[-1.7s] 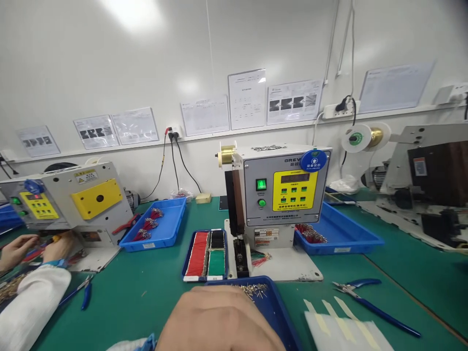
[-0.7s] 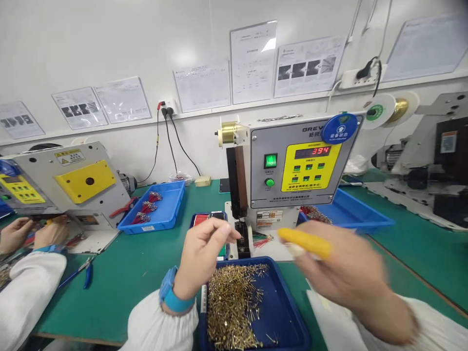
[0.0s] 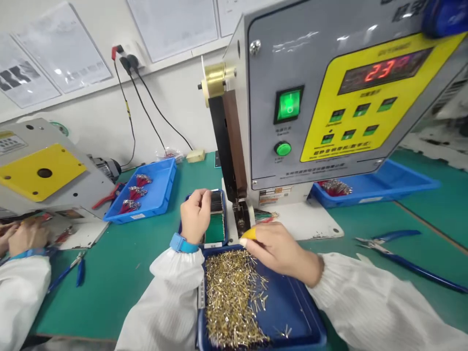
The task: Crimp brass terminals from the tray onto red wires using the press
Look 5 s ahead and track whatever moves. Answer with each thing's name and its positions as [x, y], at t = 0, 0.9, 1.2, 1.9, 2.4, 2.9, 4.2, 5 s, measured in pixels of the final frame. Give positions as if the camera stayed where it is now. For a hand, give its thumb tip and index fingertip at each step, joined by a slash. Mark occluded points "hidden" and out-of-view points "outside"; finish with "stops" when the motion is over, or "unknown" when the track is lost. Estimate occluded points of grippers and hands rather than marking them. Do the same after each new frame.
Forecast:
left hand: [208, 194]/[213, 196] [209, 198]/[213, 200] [212, 199]/[215, 201] [197, 200]/[199, 199] [191, 211]/[196, 211] [191, 207]/[195, 210] [211, 214]/[216, 217] [211, 214]/[215, 217]

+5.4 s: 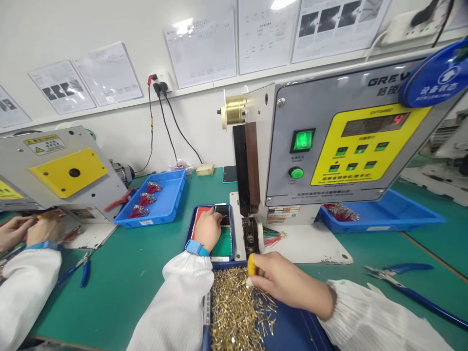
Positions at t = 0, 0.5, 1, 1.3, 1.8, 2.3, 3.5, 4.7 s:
brass terminal: hidden hidden [241, 283] [256, 252] [254, 220] stops
small bunch of short wires: hidden hidden hidden hidden [232, 216] [235, 217] [241, 216] [240, 217]
left hand: [218, 218]/[222, 220] [218, 218]/[221, 221] [224, 217]/[228, 220] [226, 218]/[230, 221] [229, 217]/[233, 218] [230, 216]/[234, 218] [234, 218]/[238, 218] [230, 217]/[237, 215]
right hand: [250, 279]/[258, 280] [253, 272]/[251, 277] [251, 280]/[245, 285] [254, 257]/[258, 249] [254, 222]/[260, 223] [257, 219]/[258, 219] [254, 217]/[256, 224] [254, 217]/[257, 224]

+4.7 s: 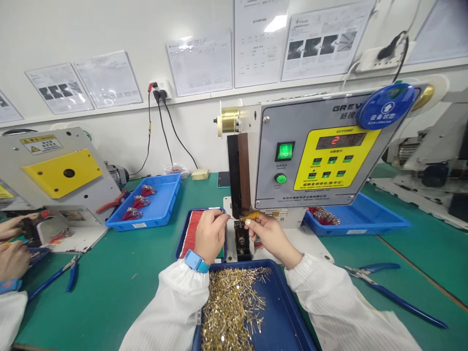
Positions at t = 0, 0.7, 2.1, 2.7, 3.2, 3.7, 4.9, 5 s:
left hand: [224, 219]/[230, 216] [225, 220]/[232, 220] [228, 221]/[232, 219] [228, 221]/[232, 220] [228, 220]/[232, 219] [228, 220]/[231, 219] [199, 214]/[202, 212] [193, 218]/[196, 216]
right hand: [246, 219]/[248, 225] [245, 218]/[248, 224] [244, 219]/[246, 223] [245, 219]/[246, 223] [270, 218]/[264, 219] unknown

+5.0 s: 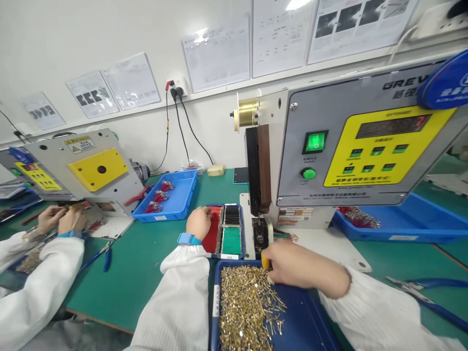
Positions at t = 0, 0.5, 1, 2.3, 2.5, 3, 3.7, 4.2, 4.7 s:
brass terminal: hidden hidden hidden hidden hidden [267, 265] [263, 226] [260, 217] [262, 219]
left hand: [209, 214]/[213, 212] [208, 216]/[212, 219] [213, 214]/[217, 216] [229, 225]/[233, 229] [228, 223]/[232, 225] [229, 219]/[232, 223] [242, 215]/[247, 217] [244, 217]/[252, 217] [245, 218]/[253, 218]
right hand: [277, 272]/[274, 271] [271, 285]/[267, 282] [270, 285]/[268, 281] [275, 281]/[265, 286] [275, 285]/[266, 282] [269, 267]/[269, 261] [266, 229]/[266, 225] [263, 218]/[267, 223] [264, 217]/[267, 222]

